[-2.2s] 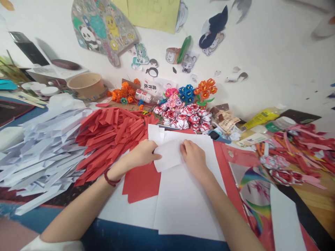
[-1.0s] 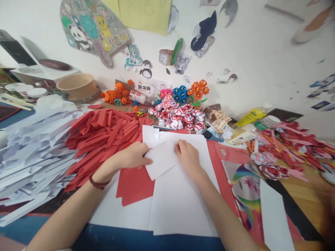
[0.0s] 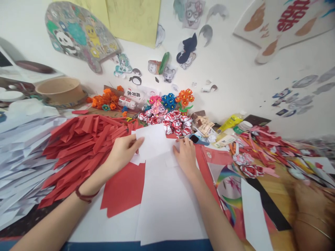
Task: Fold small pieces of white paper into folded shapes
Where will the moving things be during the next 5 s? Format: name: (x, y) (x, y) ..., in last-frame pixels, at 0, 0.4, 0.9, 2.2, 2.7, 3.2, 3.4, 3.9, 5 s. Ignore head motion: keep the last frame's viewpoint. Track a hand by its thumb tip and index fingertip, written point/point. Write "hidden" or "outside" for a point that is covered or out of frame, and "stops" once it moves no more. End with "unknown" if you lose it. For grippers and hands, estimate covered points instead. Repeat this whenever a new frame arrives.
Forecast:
small white paper square: (152, 142) (149, 146) (161, 153) (157, 150) (156, 144) (158, 144) (155, 146) (153, 154) (149, 166)
left hand: (143, 139)/(135, 150) (146, 143)/(136, 153) (151, 148)/(141, 157) (148, 145)/(137, 154) (149, 150)/(154, 138) (150, 148)/(155, 141) (151, 146)/(151, 144) (153, 148)/(152, 148) (152, 148)/(151, 151)
right hand: (176, 146)/(178, 142) (180, 144)/(181, 141) (176, 144)/(178, 144) (168, 144)/(166, 149) (156, 151)/(155, 158) (159, 149)/(157, 156) (158, 151)/(156, 158) (161, 149)/(162, 157) (157, 155)/(160, 165)

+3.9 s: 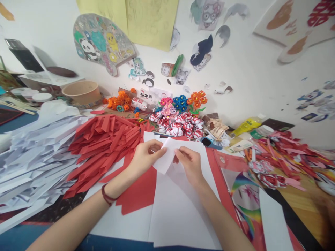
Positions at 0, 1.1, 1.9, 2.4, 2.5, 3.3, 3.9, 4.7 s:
small white paper square: (167, 155) (164, 167) (163, 168) (164, 169) (164, 169) (167, 165) (169, 161) (173, 154)
left hand: (168, 149)/(165, 149) (167, 149)/(165, 152) (168, 151)/(165, 154) (164, 147)/(158, 158) (164, 147)/(159, 157) (167, 150)/(161, 159) (168, 154)/(161, 161) (169, 155)/(163, 161)
right hand: (176, 150)/(176, 159) (171, 157)/(174, 167) (170, 156)/(174, 165) (170, 156)/(175, 168) (171, 156)/(175, 168) (174, 153)/(178, 166) (177, 150)/(181, 163) (184, 145)/(187, 159)

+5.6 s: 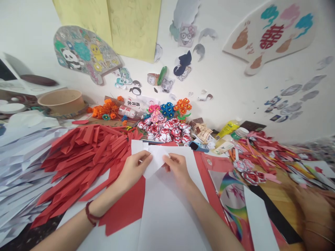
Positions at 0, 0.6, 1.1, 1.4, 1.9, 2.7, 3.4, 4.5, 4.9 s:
small white paper square: (155, 162) (154, 177) (158, 170) (161, 165) (159, 165) (151, 169) (158, 176) (155, 162) (156, 163)
left hand: (153, 157)/(153, 163) (155, 165)/(156, 168) (151, 165)/(151, 169) (147, 165)/(149, 167) (148, 157)/(149, 158) (145, 154)/(147, 157) (152, 161)/(151, 166) (147, 154)/(146, 158) (148, 155)/(146, 160)
right hand: (164, 156)/(165, 166) (158, 162)/(157, 167) (165, 162)/(163, 166) (171, 157)/(170, 162) (169, 155)/(169, 162) (159, 161)/(157, 166) (159, 166)/(160, 170) (170, 161)/(168, 163) (167, 164)/(165, 166)

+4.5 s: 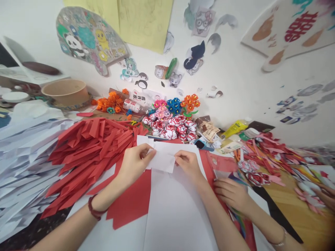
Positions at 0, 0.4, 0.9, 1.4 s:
right hand: (177, 159)/(175, 161) (173, 161)/(171, 164) (233, 178)/(229, 176) (230, 185)/(225, 178)

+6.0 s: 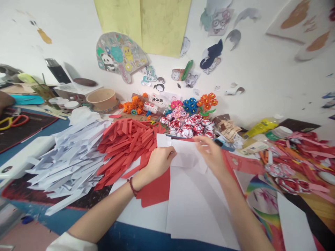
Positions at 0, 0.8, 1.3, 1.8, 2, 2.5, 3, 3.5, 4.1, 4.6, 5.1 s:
small white paper square: (184, 155) (182, 166) (187, 153) (181, 154) (181, 154) (179, 147) (182, 150) (185, 150) (183, 162) (177, 173) (177, 177)
left hand: (175, 154)/(174, 158) (178, 159)/(179, 161) (168, 152)/(171, 154) (174, 149)/(173, 155) (173, 148)/(171, 153) (171, 142)/(171, 146) (183, 159)/(182, 144) (185, 156)/(184, 147) (185, 156)/(184, 154) (182, 155)/(181, 157) (181, 157)/(181, 158)
right hand: (196, 144)/(194, 141) (185, 158)/(181, 161) (201, 150)/(198, 153) (189, 154)/(187, 154) (190, 153)/(189, 153) (188, 151)/(187, 156) (188, 152)/(187, 159) (187, 156)/(186, 158) (188, 153)/(186, 154) (184, 158)/(182, 162) (183, 159)/(181, 164)

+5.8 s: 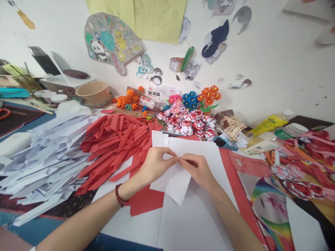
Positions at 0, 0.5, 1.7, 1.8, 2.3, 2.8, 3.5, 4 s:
small white paper square: (173, 178) (174, 179) (175, 174) (176, 175) (179, 173) (180, 171) (178, 173) (181, 164)
left hand: (177, 158)/(179, 159) (178, 157)/(180, 159) (176, 156)/(176, 156) (176, 157)/(176, 157) (175, 157)/(176, 158) (175, 157)/(177, 158) (176, 155)/(176, 156) (173, 151)/(173, 151)
right hand: (180, 160)/(181, 168) (181, 159)/(182, 168) (181, 158)/(179, 163) (182, 159)/(179, 163) (182, 159)/(182, 165) (182, 158)/(182, 165) (182, 156)/(180, 157) (182, 156)/(180, 155)

